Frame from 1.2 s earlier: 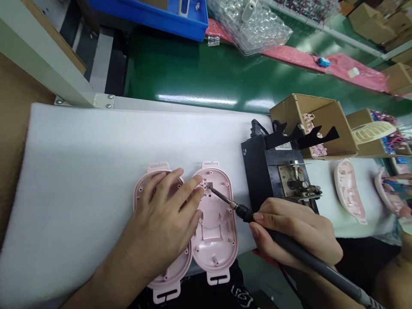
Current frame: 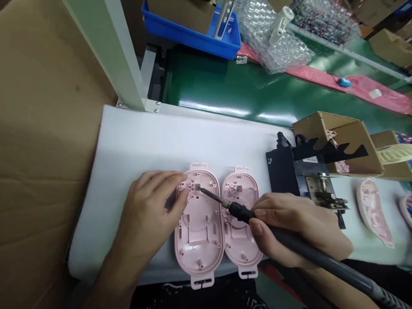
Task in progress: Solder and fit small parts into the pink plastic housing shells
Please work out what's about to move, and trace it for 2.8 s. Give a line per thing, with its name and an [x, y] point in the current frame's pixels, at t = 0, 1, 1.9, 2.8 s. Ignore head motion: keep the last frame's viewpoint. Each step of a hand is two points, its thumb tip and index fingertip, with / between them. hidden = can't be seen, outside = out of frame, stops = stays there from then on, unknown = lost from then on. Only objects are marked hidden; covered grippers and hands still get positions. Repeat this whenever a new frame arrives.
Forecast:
black soldering iron: [290, 239] [272, 239] [271, 244] hidden
left hand: [183, 188]/[188, 179] [188, 189]/[193, 186] [187, 189]/[192, 187] [187, 190]/[193, 181]
right hand: [248, 217]/[255, 224] [239, 216]/[244, 225] [238, 219]/[243, 227] unknown

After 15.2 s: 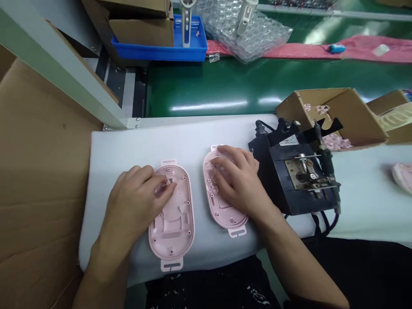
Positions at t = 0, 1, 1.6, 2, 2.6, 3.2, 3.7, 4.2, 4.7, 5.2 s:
black soldering iron: [328, 167] [328, 167] [328, 167] [328, 167] [328, 167] [328, 167] [328, 167] [328, 167] [328, 167] [374, 163]
pink plastic housing shell: [225, 191] [225, 192] [219, 195] [220, 209] [219, 215] [217, 216] [219, 217] stops
small pink plastic part: [165, 182] [162, 182] hidden hidden [157, 187] [157, 186] [153, 193] [146, 205] hidden hidden
small pink plastic part: hidden hidden [205, 173] [204, 184] [205, 190] stops
left hand: [172, 184]/[162, 189] [160, 191]/[162, 187] [166, 177]/[157, 171] [163, 183]/[154, 170] [166, 184]/[165, 172] [166, 183]/[165, 171] [167, 183]/[167, 174] [169, 245]/[195, 185] [198, 201]/[200, 187] [205, 185]/[204, 187]
right hand: [217, 170]/[213, 164] [215, 175]/[212, 168] [215, 169]/[214, 151] [208, 178]/[207, 168] [212, 184]/[209, 178] [208, 186]/[208, 177] [209, 185]/[206, 172] [209, 248]/[198, 255] [357, 126]/[354, 113] [389, 156]/[358, 158]

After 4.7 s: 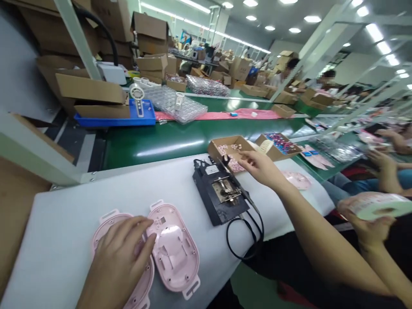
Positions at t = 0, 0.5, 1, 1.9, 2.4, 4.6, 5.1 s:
black soldering iron: [237, 183] [248, 179] [221, 225] [204, 220] [210, 225] [167, 233] [151, 237]
pink plastic housing shell: [122, 260] [122, 260] [122, 260] [122, 260] [122, 260] [124, 269] [126, 270]
pink plastic housing shell: [174, 249] [174, 250] [174, 249] [173, 247] [175, 248] [172, 260] [172, 260]
left hand: [152, 236]/[156, 223] [160, 220]/[161, 223] [160, 223]/[161, 224] [165, 224]/[166, 228] [163, 225]/[165, 226] [104, 249]/[106, 239] [106, 247]/[111, 245]
right hand: [240, 160]/[239, 153] [248, 174]/[242, 177] [211, 228]/[201, 222] [191, 222]/[195, 225] [194, 225]/[202, 229] [159, 234]/[159, 230] [142, 238]/[140, 240]

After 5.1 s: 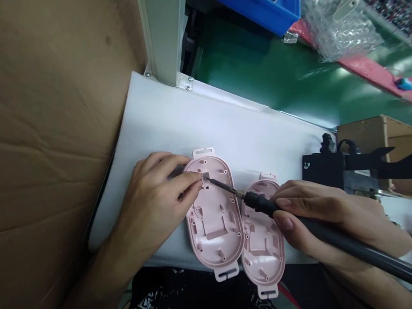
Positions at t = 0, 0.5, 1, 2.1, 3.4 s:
black soldering iron: [309, 226] [303, 225] [303, 226] [302, 224] outside
right hand: [273, 209]/[275, 213] [263, 210]/[265, 211] [268, 210]/[275, 216] [265, 211]/[273, 212] outside

